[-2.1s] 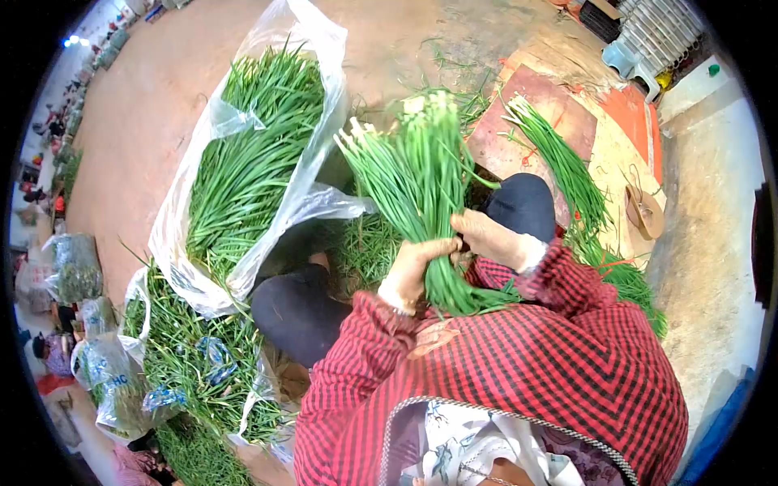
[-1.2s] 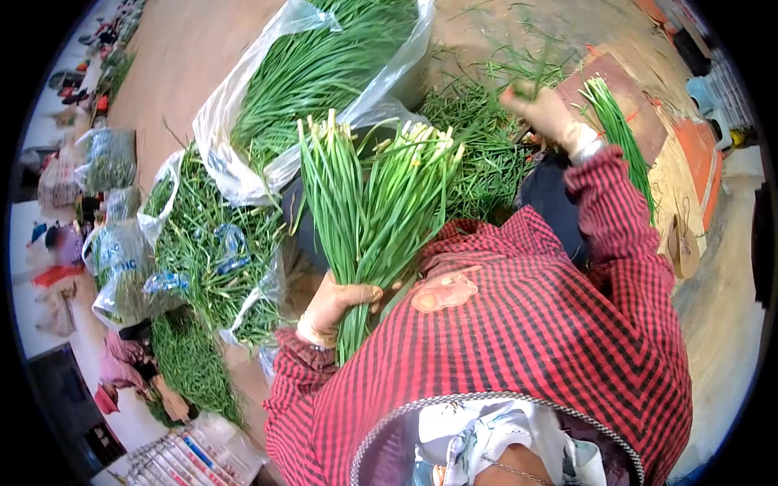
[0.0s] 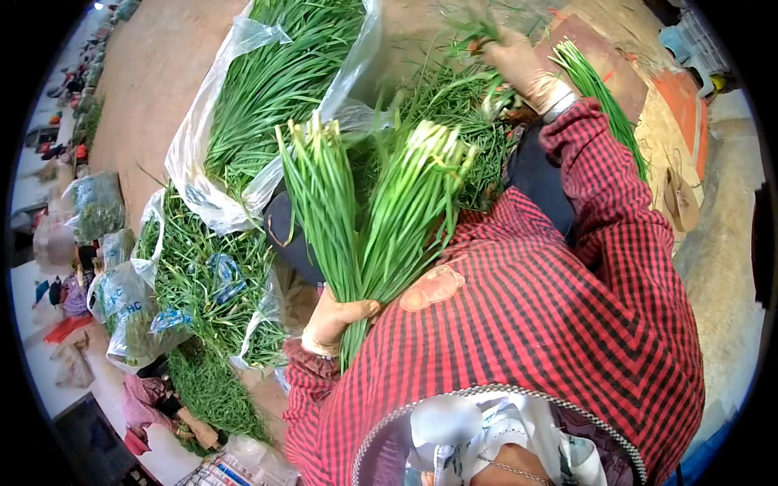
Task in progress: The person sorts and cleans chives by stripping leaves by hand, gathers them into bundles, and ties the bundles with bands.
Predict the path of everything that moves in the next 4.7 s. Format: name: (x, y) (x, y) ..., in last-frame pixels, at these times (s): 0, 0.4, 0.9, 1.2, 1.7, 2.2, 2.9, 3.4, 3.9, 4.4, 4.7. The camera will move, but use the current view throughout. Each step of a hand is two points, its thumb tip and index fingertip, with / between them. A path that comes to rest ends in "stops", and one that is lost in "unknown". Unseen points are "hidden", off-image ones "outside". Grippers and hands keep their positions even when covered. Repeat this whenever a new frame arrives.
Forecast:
bunch of green chives with pale ends: (368, 225) (345, 206) (341, 210) (341, 205) (366, 218) (391, 224) (390, 222) (377, 216) (392, 207) (365, 200) (377, 223)
left hand: (378, 304)/(377, 271) (374, 281)/(367, 259) (372, 284)/(364, 259) (379, 280)/(369, 255) (375, 299)/(372, 274) (391, 309)/(392, 278) (390, 306)/(393, 272) (391, 287)/(394, 257) (396, 288)/(399, 256) (350, 288)/(340, 246) (354, 280)/(343, 225)
right hand: (480, 56)/(467, 41) (407, 159)/(417, 157) (418, 133)/(422, 116) (398, 157)/(400, 144) (449, 114)/(450, 75) (445, 152)/(442, 148) (437, 149)/(435, 143) (394, 155)/(404, 167) (414, 135)/(416, 137) (435, 78)/(436, 35) (376, 209)/(370, 179)

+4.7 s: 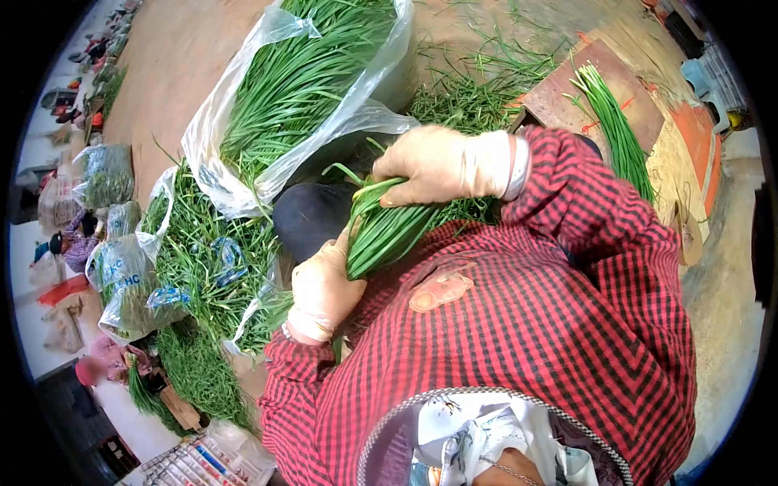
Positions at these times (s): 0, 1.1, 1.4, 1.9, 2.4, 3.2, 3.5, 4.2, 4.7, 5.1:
bunch of green chives with pale ends: (387, 225) (371, 228) (380, 223) (385, 221) (381, 226) (384, 228) (387, 219) (381, 232) (391, 232) (389, 230)
left hand: (357, 277)/(352, 222) (317, 270)/(332, 220) (322, 272)/(332, 223) (319, 275)/(333, 226) (311, 282)/(320, 235) (313, 278)/(329, 232) (316, 272)/(333, 229) (315, 273)/(331, 240) (324, 275)/(340, 240) (325, 271)/(343, 238)
right hand: (388, 211)/(384, 180) (367, 220)/(360, 205) (471, 139)/(468, 143) (512, 121)/(512, 96) (486, 112)/(476, 116) (490, 149)/(490, 137) (428, 177)/(424, 178) (436, 168)/(439, 161) (442, 167)/(436, 158) (414, 184)/(403, 167)

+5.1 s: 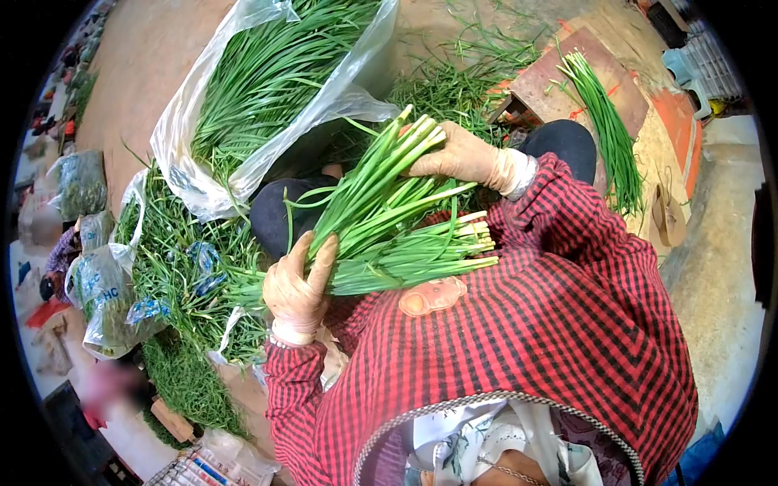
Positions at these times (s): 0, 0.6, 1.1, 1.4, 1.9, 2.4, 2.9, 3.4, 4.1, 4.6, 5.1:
bunch of green chives with pale ends: (379, 225) (375, 232) (371, 236) (369, 226) (364, 224) (352, 225) (359, 223) (354, 210) (371, 191) (370, 199) (349, 192)
left hand: (312, 273)/(330, 236) (313, 284)/(329, 245) (307, 285)/(320, 248) (303, 276)/(316, 239) (294, 279)/(311, 232) (298, 278)/(314, 231) (300, 270)/(303, 229) (304, 268)/(317, 213) (336, 260)/(321, 216) (376, 278)/(373, 246) (369, 267)/(366, 241)
right hand: (407, 173)/(392, 156) (466, 110)/(467, 103) (423, 105)/(423, 114) (425, 166)/(432, 170) (449, 168)/(445, 151) (374, 240)/(374, 229) (504, 208)/(508, 212) (385, 236)/(385, 189) (563, 59)/(552, 70) (482, 67)/(467, 61) (433, 147)/(431, 137)

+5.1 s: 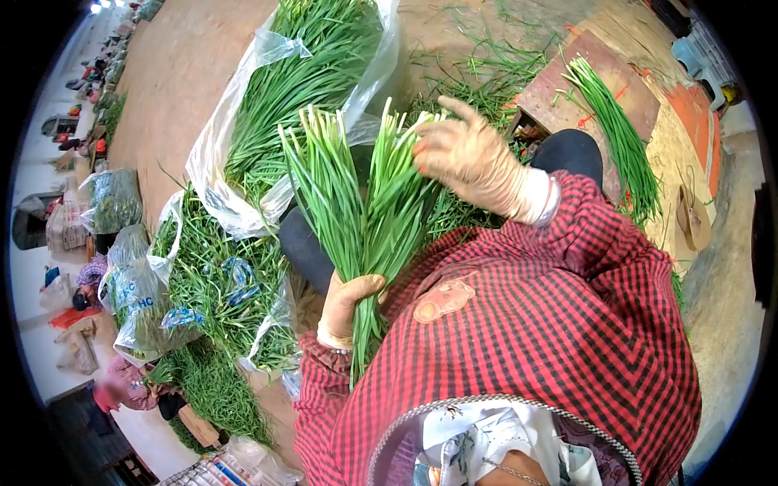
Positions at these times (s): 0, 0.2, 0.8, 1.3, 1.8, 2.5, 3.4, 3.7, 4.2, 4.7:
bunch of green chives with pale ends: (361, 213) (355, 216) (370, 214) (386, 216) (382, 214) (397, 105) (433, 158) (427, 182) (438, 202) (444, 204)
left hand: (378, 279)/(378, 255) (369, 285)/(367, 263) (383, 290)/(380, 271) (388, 294)/(387, 268) (385, 294)/(382, 265) (406, 193)/(360, 145) (354, 133)/(369, 103) (352, 145)/(368, 94) (389, 149)/(403, 102) (396, 136)/(402, 114)
right hand: (431, 169)/(429, 160) (485, 110)/(482, 93) (445, 151)/(441, 142) (453, 152)/(439, 146) (443, 145)/(435, 148) (419, 124)/(384, 115) (469, 163)/(430, 132) (428, 159)/(415, 168) (413, 130)/(396, 83) (369, 116)/(359, 106)

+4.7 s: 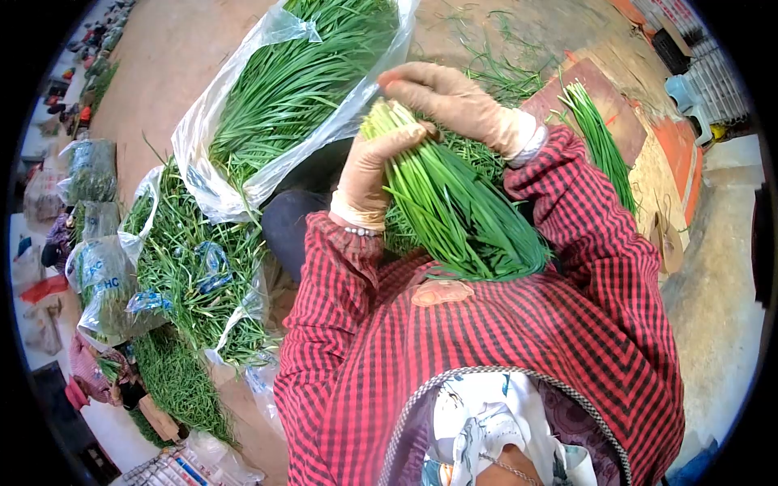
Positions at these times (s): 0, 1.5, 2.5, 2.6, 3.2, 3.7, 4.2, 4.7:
bunch of green chives with pale ends: (450, 204) (316, 171) (339, 164) (354, 152) (534, 146) (611, 148) (655, 187) (643, 179)
left hand: (412, 130)/(418, 110) (230, 149)/(226, 134) (260, 136)/(249, 125) (317, 116)/(291, 101) (351, 36)/(355, 32) (473, 90)/(468, 83) (499, 100)/(498, 101) (561, 114)/(560, 123)
right hand: (389, 105)/(377, 95) (492, 185)/(494, 178) (424, 187)/(420, 115) (385, 196)/(387, 77) (562, 92)/(539, 66) (666, 117)/(652, 99) (705, 150)/(691, 138) (691, 136)/(673, 128)

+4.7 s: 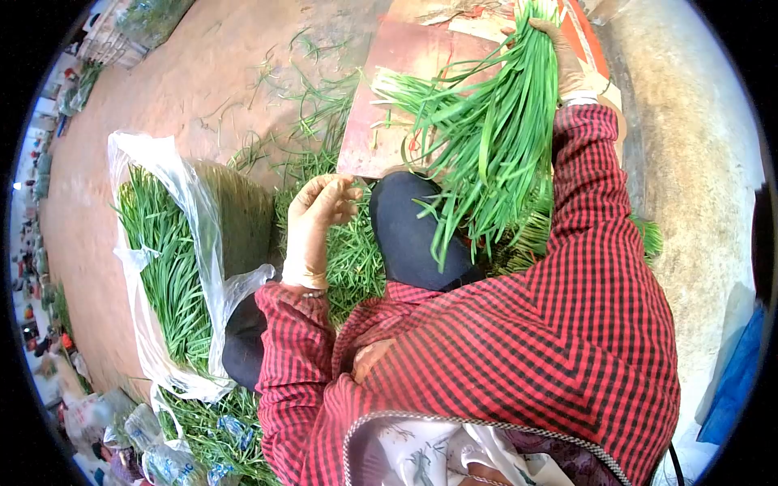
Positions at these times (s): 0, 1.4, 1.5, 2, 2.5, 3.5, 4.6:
bunch of green chives with pale ends: (508, 122) (574, 109) (551, 101) (430, 115) (412, 129) hidden hidden
left hand: (339, 180)/(352, 180) (244, 277)/(246, 279) (281, 268)/(271, 265) (396, 132)/(393, 116) (377, 163)/(372, 161) (181, 379)/(182, 375) (158, 377)/(153, 359)
right hand: (534, 22)/(509, 29) (537, 54)/(527, 46) (510, 59)/(498, 40) (401, 85)/(409, 60) (381, 110)/(386, 77) (183, 343)/(154, 316) (190, 358)/(155, 342)

